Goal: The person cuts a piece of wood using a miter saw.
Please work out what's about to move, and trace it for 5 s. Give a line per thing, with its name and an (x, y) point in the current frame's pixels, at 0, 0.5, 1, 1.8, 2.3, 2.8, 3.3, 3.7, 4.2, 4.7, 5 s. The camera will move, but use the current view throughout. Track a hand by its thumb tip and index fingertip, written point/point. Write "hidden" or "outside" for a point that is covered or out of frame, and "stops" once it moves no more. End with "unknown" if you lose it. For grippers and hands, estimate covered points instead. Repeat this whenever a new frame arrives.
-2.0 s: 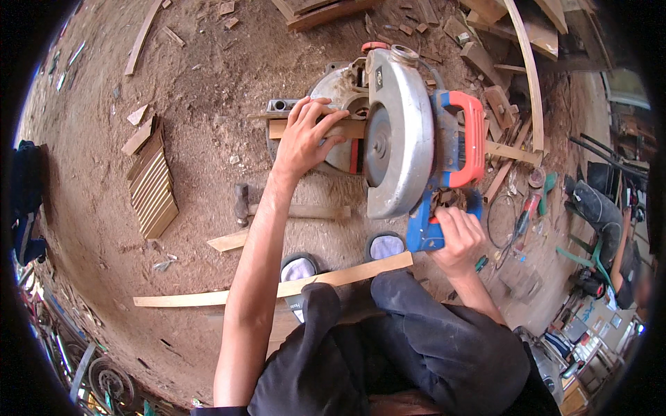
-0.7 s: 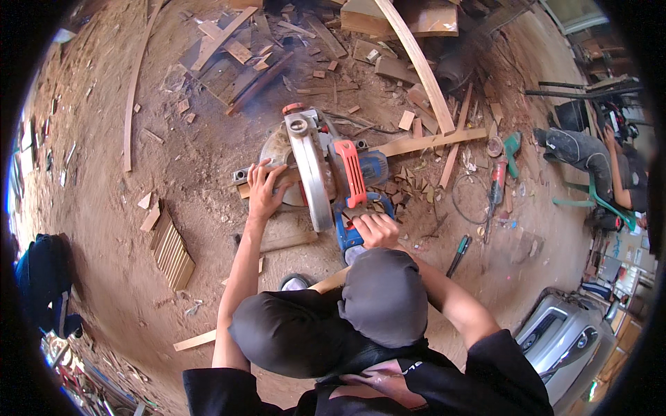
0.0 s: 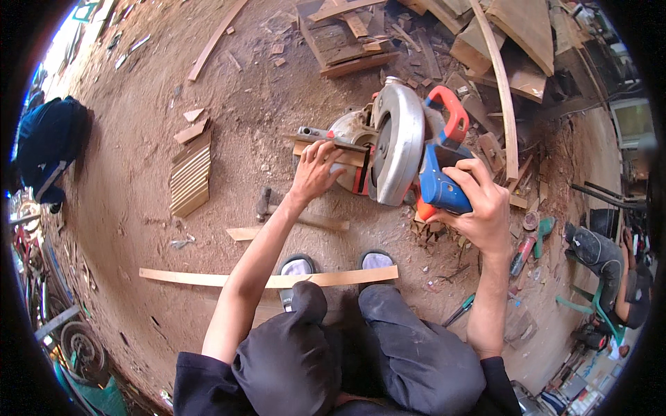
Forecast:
miter saw with blue handle: (411, 148) (411, 153) (418, 153) (418, 153) (418, 153) (418, 153) (420, 151) (409, 165) (404, 167) stops
wooden stock strip: (517, 202) (517, 202) (500, 195) (360, 166) (370, 163) (369, 159) (369, 159) (367, 160) stops
short wooden slat: (331, 154) (330, 188) (335, 255) (324, 252) stops
left hand: (342, 170)/(343, 151) (320, 201)/(323, 180) (327, 253)/(329, 236) (339, 171)/(338, 160) (352, 168)/(357, 150) (355, 167)/(361, 146) stops
right hand: (432, 214)/(449, 168) (458, 199)/(476, 179) (457, 187)/(459, 177) (438, 192)/(435, 182) (444, 197)/(442, 189) (463, 206)/(469, 201) (430, 221)/(453, 183) (418, 233)/(429, 219) (401, 232)/(418, 222) stops

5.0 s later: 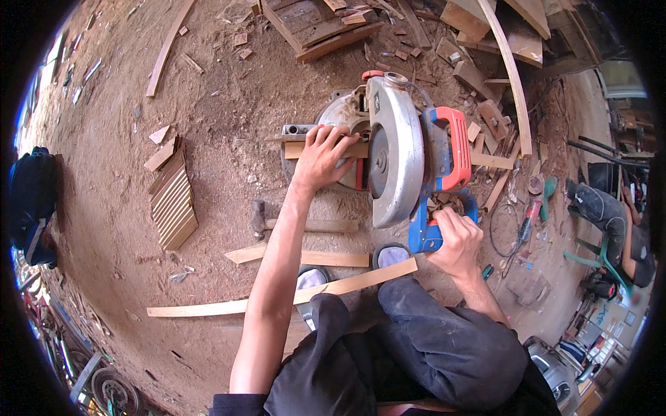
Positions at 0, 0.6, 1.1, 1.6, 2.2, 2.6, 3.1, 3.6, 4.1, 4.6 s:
miter saw with blue handle: (410, 156) (411, 156) (412, 156) (411, 155) (407, 158) (403, 161) (401, 162) (396, 163) (424, 146) (424, 143)
wooden stock strip: (360, 151) (361, 153) (356, 152) (358, 153) (364, 145) (374, 133) (371, 130) (516, 161) (516, 161) hidden
short wooden slat: hidden hidden hidden hidden hidden hidden hidden (333, 146) (325, 154) (326, 186)
left hand: (350, 160)/(358, 136) (333, 160)/(346, 133) (336, 159)/(350, 136) (336, 158)/(349, 136) (336, 159)/(345, 138) (335, 161)/(344, 140) (336, 163)/(342, 142) (333, 161)/(344, 140) (322, 164)/(326, 141) (310, 185)/(313, 169)
right hand: (421, 230)/(437, 219) (420, 231)/(435, 218) (420, 231)/(436, 218) (419, 229)/(438, 221) (422, 228)/(431, 221) (424, 232)/(426, 222) (419, 236)/(423, 222) (410, 232)/(415, 219) (445, 233)/(464, 175) (469, 192)/(473, 162)

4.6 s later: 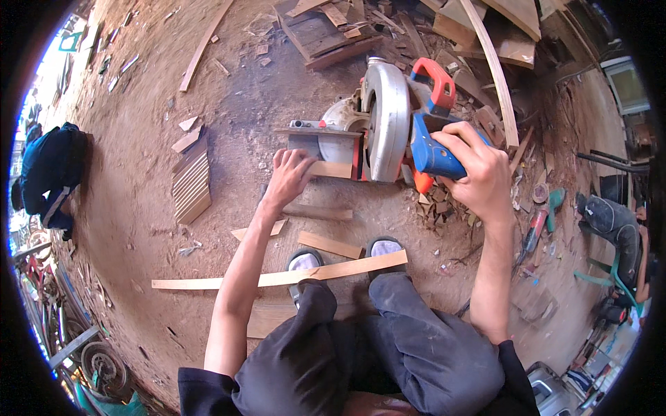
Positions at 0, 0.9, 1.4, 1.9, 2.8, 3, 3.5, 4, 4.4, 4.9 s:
miter saw with blue handle: (401, 127) (410, 128) (412, 123) (410, 122) (415, 126) (418, 128) (419, 130) (418, 141) (408, 150) (406, 150)
wooden stock strip: hidden hidden hidden (358, 180) (335, 148) (331, 136) (327, 118) (335, 116) (326, 122) (332, 127)
short wooden slat: (321, 167) (329, 244) stops
left hand: (315, 176)/(317, 161) (374, 214)/(386, 203) (434, 167)/(437, 156) (386, 194)/(399, 179) (331, 174)/(326, 157) (333, 164)/(328, 149) (344, 152)/(347, 132) stops
right hand: (442, 170)/(438, 136) (445, 171)/(441, 135) (452, 159)/(448, 128) (451, 160)/(447, 128) (450, 168)/(452, 131) (455, 179)/(450, 136) (421, 190)/(452, 150) (429, 197)/(447, 164) (402, 211)/(428, 192) (400, 210)/(425, 192)

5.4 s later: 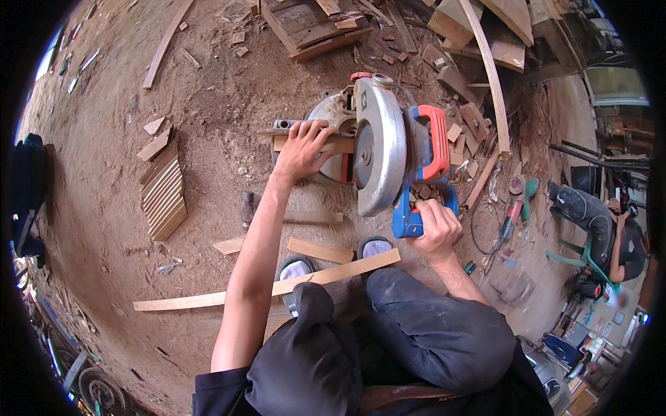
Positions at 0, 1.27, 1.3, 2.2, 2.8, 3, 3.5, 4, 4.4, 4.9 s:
miter saw with blue handle: (393, 151) (388, 156) (388, 156) (415, 134) stops
wooden stock strip: (346, 146) (345, 147) (345, 148) hidden hidden hidden hidden hidden hidden (351, 188)
short wooden slat: hidden hidden hidden (316, 142) (303, 152) (309, 158) (322, 256) stops
left hand: (332, 152)/(335, 129) (329, 155)/(333, 132) (329, 156)/(333, 133) (333, 151)/(332, 125) (308, 169)/(312, 154) (301, 170)/(306, 151) (314, 264)/(322, 248) (318, 261)/(326, 242) (315, 230)/(317, 215) (308, 195)/(311, 180)
right hand: (405, 215)/(420, 205) (408, 219)/(408, 208) (408, 219)/(408, 208) (462, 172)/(467, 149) (473, 187)/(506, 166) (460, 225)/(474, 211) (371, 270)/(372, 253) (431, 165)/(434, 153) (424, 178)/(428, 162) (411, 189)/(415, 170)

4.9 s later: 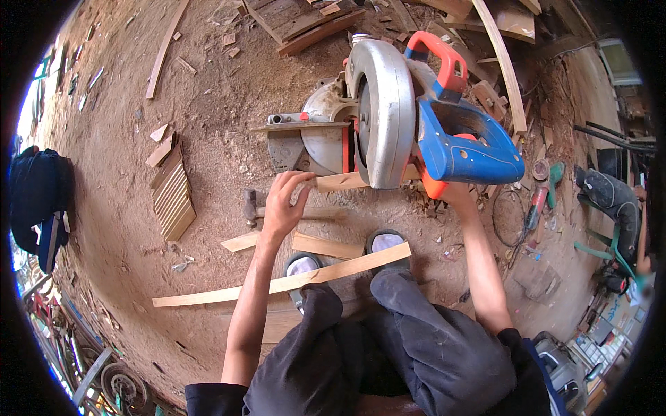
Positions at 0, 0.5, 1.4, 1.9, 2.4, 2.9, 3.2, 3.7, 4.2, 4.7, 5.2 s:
miter saw with blue handle: (404, 120) (404, 120) (404, 120) (411, 116) (397, 132) (396, 136) stops
wooden stock strip: (359, 180) (345, 166) (347, 145) (350, 135) stops
left hand: (309, 189)/(311, 174) (309, 181)/(307, 157) (326, 153)/(328, 142) (330, 145)/(329, 136) (332, 143)/(337, 121) (329, 145)/(335, 124) stops
right hand: (423, 178)/(426, 157) (426, 164)/(432, 144) (523, 201)/(537, 160) (437, 196)/(460, 143) (415, 211)/(431, 186) (415, 210)/(426, 189) (414, 210)/(427, 189) (410, 213)/(423, 197) (411, 211)/(424, 198) (408, 212)/(423, 198) (411, 217)/(417, 199)

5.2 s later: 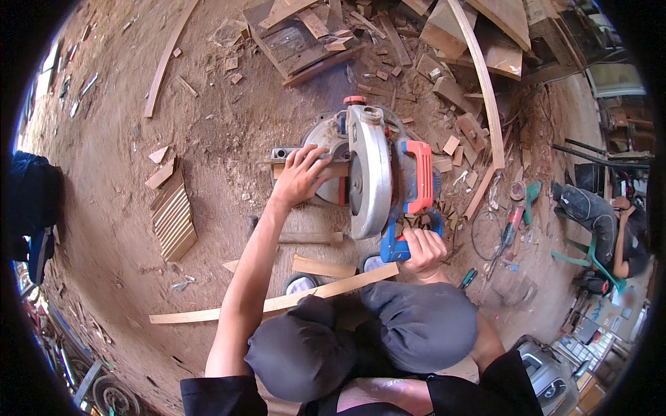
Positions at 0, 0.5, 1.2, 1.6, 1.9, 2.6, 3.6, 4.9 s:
miter saw with blue handle: (383, 175) (378, 177) (384, 173) (400, 163) (398, 173) stops
wooden stock strip: (339, 170) (338, 170) hidden hidden hidden hidden (409, 228) (353, 223)
short wooden slat: hidden hidden (309, 167) (304, 170) (293, 186) (310, 264) (338, 221) (331, 235)
left hand: (326, 177)/(327, 158) (326, 179)/(327, 158) (322, 174)/(323, 154) (314, 187)/(316, 174) (292, 192)/(299, 172) (315, 273)/(321, 256) (337, 231)/(348, 211) (317, 238)/(315, 220)
right hand: (398, 243)/(404, 228) (396, 247)/(402, 229) (410, 232)/(405, 216) (449, 193)/(450, 175) (460, 212)/(471, 201) (394, 179)/(398, 167) (418, 249)/(428, 239) (372, 235)/(372, 209)

